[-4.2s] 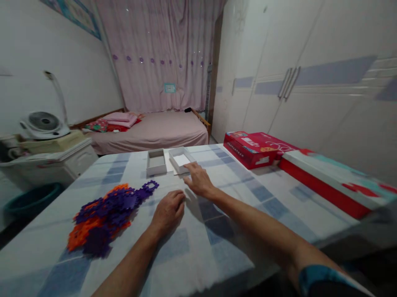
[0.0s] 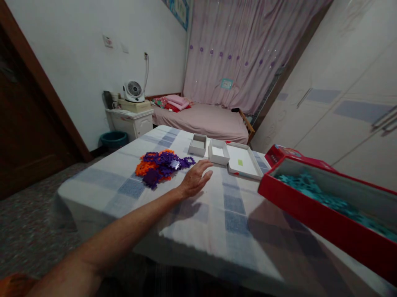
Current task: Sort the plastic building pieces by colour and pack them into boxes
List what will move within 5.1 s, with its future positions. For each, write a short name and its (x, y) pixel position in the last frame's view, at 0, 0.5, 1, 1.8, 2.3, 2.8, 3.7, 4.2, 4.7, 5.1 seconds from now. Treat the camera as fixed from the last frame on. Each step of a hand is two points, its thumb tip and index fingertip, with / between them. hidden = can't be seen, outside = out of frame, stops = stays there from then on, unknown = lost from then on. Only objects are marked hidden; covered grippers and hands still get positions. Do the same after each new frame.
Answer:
red box base with white interior: hidden (235, 163) (199, 138) (195, 145) (200, 141) (207, 138) (275, 151) (256, 150) (252, 154) (244, 149)
teal building pieces: hidden (215, 169) (188, 153) (178, 163) (179, 160) (184, 172) stops
left hand: (210, 172)/(214, 167) (200, 176)/(199, 168) (183, 168)/(190, 167) (186, 170)/(190, 167) (188, 172)/(191, 171) (192, 176)/(197, 176) (218, 173)/(220, 172) (218, 179)/(221, 176) stops

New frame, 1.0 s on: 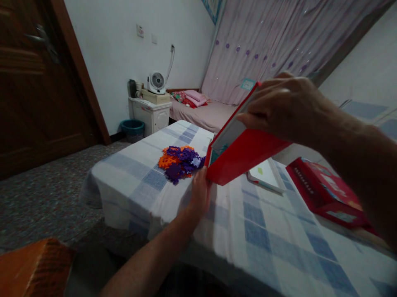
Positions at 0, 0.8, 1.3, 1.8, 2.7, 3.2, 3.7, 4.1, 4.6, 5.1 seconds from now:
red box base with white interior: (245, 144) (238, 150) (244, 147) (256, 146) (316, 168) (288, 163) (279, 166) (270, 159) stops
teal building pieces: (216, 155) (204, 163) (206, 160) (205, 172) stops
crimson shoebox with hinged lid: (324, 192) (324, 192) (324, 192) (324, 192) (324, 192) (324, 192) (324, 192) (324, 192) (338, 191) (334, 192)
left hand: (209, 169)/(214, 169) (211, 171)/(215, 169) (211, 174)/(215, 173) (215, 178)/(221, 180) (241, 179)/(242, 178) (239, 185)/(241, 183) stops
right hand: (233, 123)/(257, 128) (211, 120)/(239, 121) (217, 122)/(251, 125) (233, 125)/(271, 138) (315, 179)/(319, 179) (261, 165)/(267, 159) (302, 179)/(296, 176) (281, 174)/(276, 171) (330, 201)/(335, 193) (328, 199)/(329, 195)

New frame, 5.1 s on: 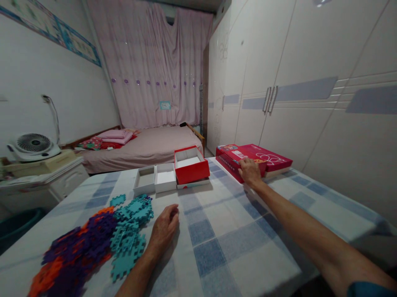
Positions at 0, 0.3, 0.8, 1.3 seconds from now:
crimson shoebox with hinged lid: (239, 163) (239, 163) (253, 202) (250, 208)
left hand: (178, 215)/(179, 207) (177, 215)/(179, 207) (178, 215)/(181, 208) (229, 223)/(240, 208)
right hand: (241, 169)/(240, 165) (242, 166)/(242, 164) (257, 221)/(258, 226) (256, 219)/(242, 216)

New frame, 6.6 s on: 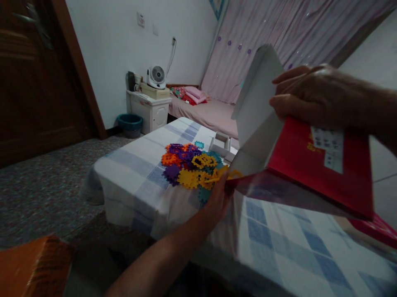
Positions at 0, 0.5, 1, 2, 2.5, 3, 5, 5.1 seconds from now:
crimson shoebox with hinged lid: (292, 157) (310, 150) (338, 186) hidden hidden outside (306, 174) (306, 174)
yellow building pieces: (202, 172) (213, 166) stops
left hand: (226, 172)/(232, 175) (224, 171)/(234, 177) (232, 182)/(236, 185) (266, 205)/(263, 205) (217, 156)/(217, 152) (200, 148)/(194, 146) (247, 221)/(259, 220) (248, 222)/(260, 220)

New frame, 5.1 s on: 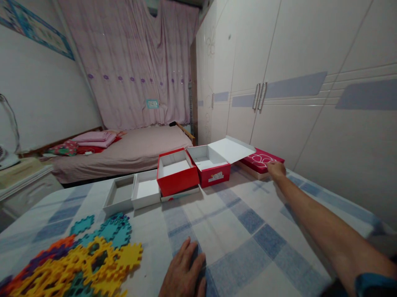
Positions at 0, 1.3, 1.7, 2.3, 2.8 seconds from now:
magenta lid with white flower outline: hidden hidden (265, 164) (264, 158) (247, 163)

